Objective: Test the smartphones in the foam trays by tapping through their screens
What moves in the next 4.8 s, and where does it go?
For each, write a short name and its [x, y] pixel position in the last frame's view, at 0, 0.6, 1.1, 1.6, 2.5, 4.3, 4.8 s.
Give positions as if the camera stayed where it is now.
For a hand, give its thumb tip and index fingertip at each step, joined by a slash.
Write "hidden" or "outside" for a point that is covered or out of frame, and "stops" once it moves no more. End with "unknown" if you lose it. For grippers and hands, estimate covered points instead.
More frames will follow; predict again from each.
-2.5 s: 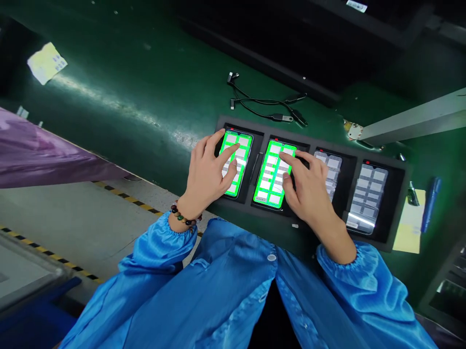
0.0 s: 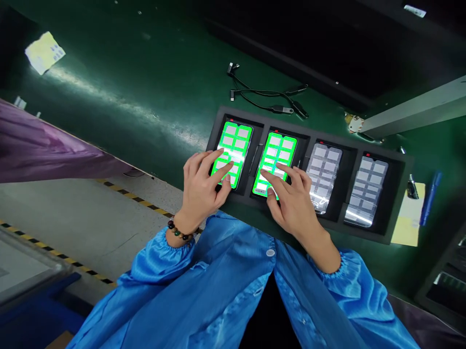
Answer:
black foam tray holding four smartphones: [301, 173] [301, 173] [301, 173] [300, 171] [292, 167] stops
stack of black foam trays with phones: [340, 41] [340, 41] [340, 41] [340, 41] [340, 41] outside outside
left hand: [226, 177]/[235, 166] [206, 166]/[211, 152] [214, 159]/[216, 144] [222, 148]/[220, 130] [308, 182]/[311, 164] outside/[202, 23] [206, 24]/[222, 73]
right hand: [275, 191]/[262, 173] [363, 193]/[365, 173] [272, 188]/[259, 174] [409, 198]/[418, 178] [349, 200]/[345, 182] outside outside

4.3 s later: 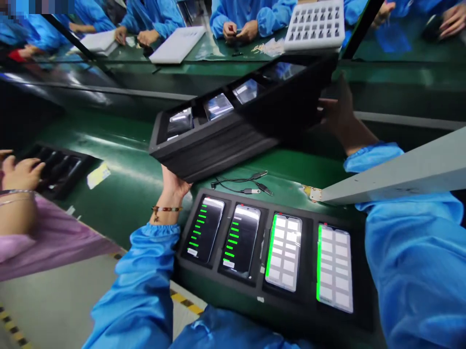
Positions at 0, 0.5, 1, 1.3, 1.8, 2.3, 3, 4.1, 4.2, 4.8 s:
stack of black foam trays with phones: [244, 114] [255, 113] [251, 155] stops
left hand: [166, 148]/[191, 154] [189, 161]/[204, 177] [196, 201]/[200, 193] [263, 252]/[267, 235] [290, 240]/[293, 225] [297, 243]/[306, 228] [294, 261]/[306, 245] [287, 290]/[304, 280] [287, 293]/[302, 286] [288, 297]/[305, 287]
right hand: [335, 70]/[309, 107] [347, 82]/[317, 107] unknown

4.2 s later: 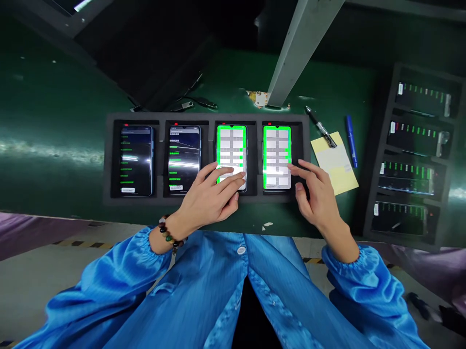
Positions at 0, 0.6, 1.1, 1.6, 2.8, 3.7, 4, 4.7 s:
left hand: [234, 193]/[247, 184] [235, 196]/[249, 184] [238, 178]/[251, 161] [224, 203]/[239, 197] [224, 206]/[241, 198] [222, 170]/[235, 150] [225, 150]/[235, 132] [233, 159]/[242, 142]
right hand: [298, 186]/[289, 171] [299, 195]/[291, 183] [297, 184]/[290, 167] [292, 205]/[282, 198] [296, 204]/[284, 197] [290, 158]/[277, 145] [287, 143]/[277, 129] [296, 154]/[283, 141]

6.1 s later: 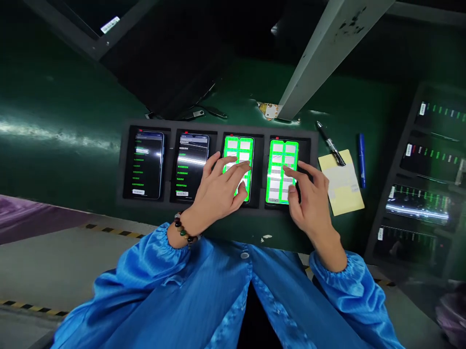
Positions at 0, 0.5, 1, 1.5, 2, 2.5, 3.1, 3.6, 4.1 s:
left hand: [240, 182]/[251, 169] [227, 183]/[236, 167] [223, 188]/[233, 174] [225, 190]/[235, 176] [221, 195]/[233, 181] [220, 196]/[230, 184] [221, 205]/[232, 197] [227, 200]/[238, 190] [217, 202]/[227, 196]
right hand: [291, 186]/[282, 171] [292, 185]/[285, 171] [290, 193]/[282, 179] [288, 194]/[280, 178] [295, 202]/[288, 185] [294, 202]/[289, 187] [293, 215]/[285, 198] [288, 211]/[281, 194] [299, 207]/[295, 189]

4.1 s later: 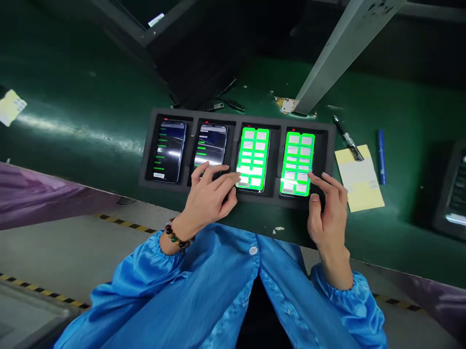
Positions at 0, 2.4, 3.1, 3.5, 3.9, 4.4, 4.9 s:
left hand: [231, 187]/[242, 181] [148, 156]/[161, 156] [203, 156]/[213, 142] [239, 162]/[250, 149] [170, 145]/[174, 127] [151, 151]/[155, 138] [156, 157]/[170, 152]
right hand: [314, 196]/[310, 178] [275, 174]/[262, 164] [316, 174]/[309, 158] [314, 170]/[307, 154] [314, 183]/[300, 173] [261, 185]/[246, 176] [230, 169]/[220, 157]

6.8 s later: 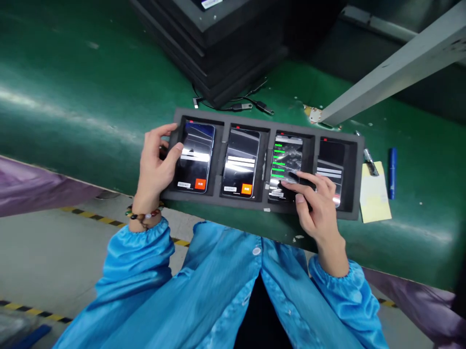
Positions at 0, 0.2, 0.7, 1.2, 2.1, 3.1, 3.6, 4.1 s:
left hand: [183, 145]/[175, 127] [184, 153]/[181, 133] [191, 158]/[189, 140] [186, 160]/[193, 151] [187, 157]/[191, 145] [195, 127]/[196, 127] [210, 138]/[204, 129] [211, 130]/[200, 125]
right hand: [300, 196]/[286, 186] [336, 191]/[322, 179] [310, 186]/[302, 170] [257, 179]/[246, 163] [347, 185]/[334, 170] [351, 148]/[343, 146] [358, 147]/[344, 147] [297, 142]/[298, 142]

